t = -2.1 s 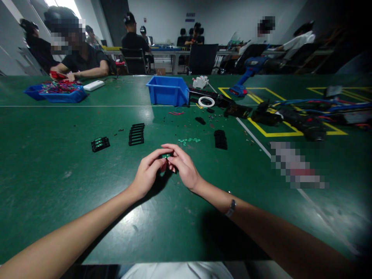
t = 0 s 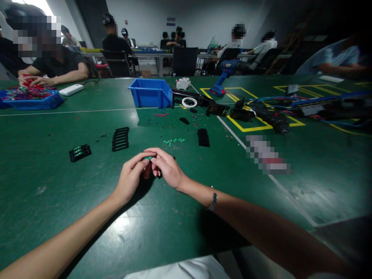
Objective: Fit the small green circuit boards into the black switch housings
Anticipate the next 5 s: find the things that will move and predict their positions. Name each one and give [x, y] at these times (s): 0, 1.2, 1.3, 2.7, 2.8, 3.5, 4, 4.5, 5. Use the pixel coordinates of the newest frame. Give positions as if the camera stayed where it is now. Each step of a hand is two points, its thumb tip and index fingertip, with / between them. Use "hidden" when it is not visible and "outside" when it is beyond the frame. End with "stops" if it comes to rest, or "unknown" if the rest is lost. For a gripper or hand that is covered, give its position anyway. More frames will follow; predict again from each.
left hand: [149, 160]/[155, 156] [146, 160]/[156, 153] [147, 160]/[156, 153] [151, 164]/[155, 155] [150, 165]/[153, 158] [143, 156]/[139, 157] [143, 156]/[142, 157] [146, 157]/[146, 156] [148, 160]/[151, 154]
right hand: [152, 159]/[144, 152] [154, 152]/[146, 151] [154, 152]/[146, 151] [155, 151]/[150, 154] [155, 151]/[150, 155] [154, 152]/[149, 157] [154, 152]/[148, 158] [154, 151]/[149, 154] [151, 156]/[150, 153]

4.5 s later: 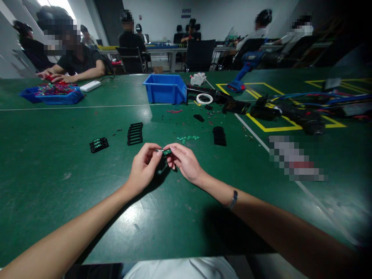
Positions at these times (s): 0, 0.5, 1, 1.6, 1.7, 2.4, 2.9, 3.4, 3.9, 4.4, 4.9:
right hand: [170, 147]/[164, 150] [167, 151]/[165, 148] [165, 155]/[162, 149] [164, 156]/[162, 149] [164, 156]/[161, 149] [166, 155]/[160, 149] [166, 156]/[160, 151] stops

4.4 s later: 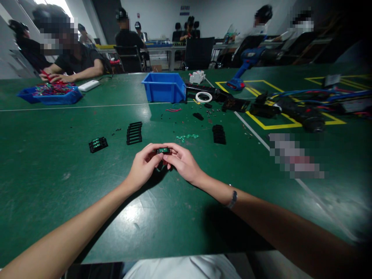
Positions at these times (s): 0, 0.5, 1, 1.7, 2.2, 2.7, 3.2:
left hand: [163, 154]/[167, 148] [160, 153]/[168, 149] [160, 153]/[168, 149] [160, 153]/[167, 150] [161, 153]/[167, 149] [162, 153]/[166, 147] [160, 158]/[162, 156]

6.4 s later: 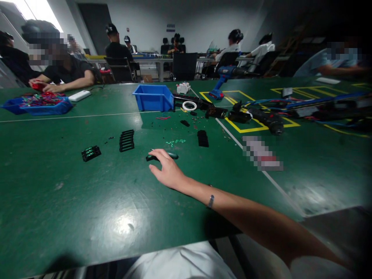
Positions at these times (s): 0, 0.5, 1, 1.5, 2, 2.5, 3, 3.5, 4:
black plastic housing frame: [127, 150] [127, 150] [127, 150] [125, 150] [134, 153] [139, 156] [144, 159] stops
right hand: [152, 165]/[147, 155] [152, 165]/[147, 155] [151, 167]/[146, 156] [152, 168]/[146, 159] [150, 168]/[143, 160] [151, 164]/[148, 152] [149, 164]/[146, 160] [152, 158]/[151, 160] [153, 155]/[152, 159]

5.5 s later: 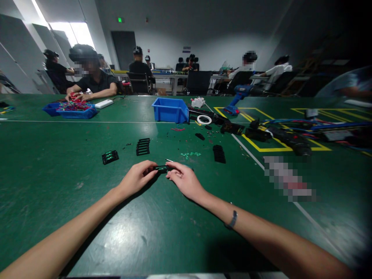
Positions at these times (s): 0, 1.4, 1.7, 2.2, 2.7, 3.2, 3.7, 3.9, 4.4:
left hand: [157, 172]/[159, 168] [158, 173]/[159, 169] [158, 173]/[159, 170] [158, 173]/[159, 170] [158, 174]/[159, 170] [159, 175]/[160, 170] [152, 166]/[154, 166] stops

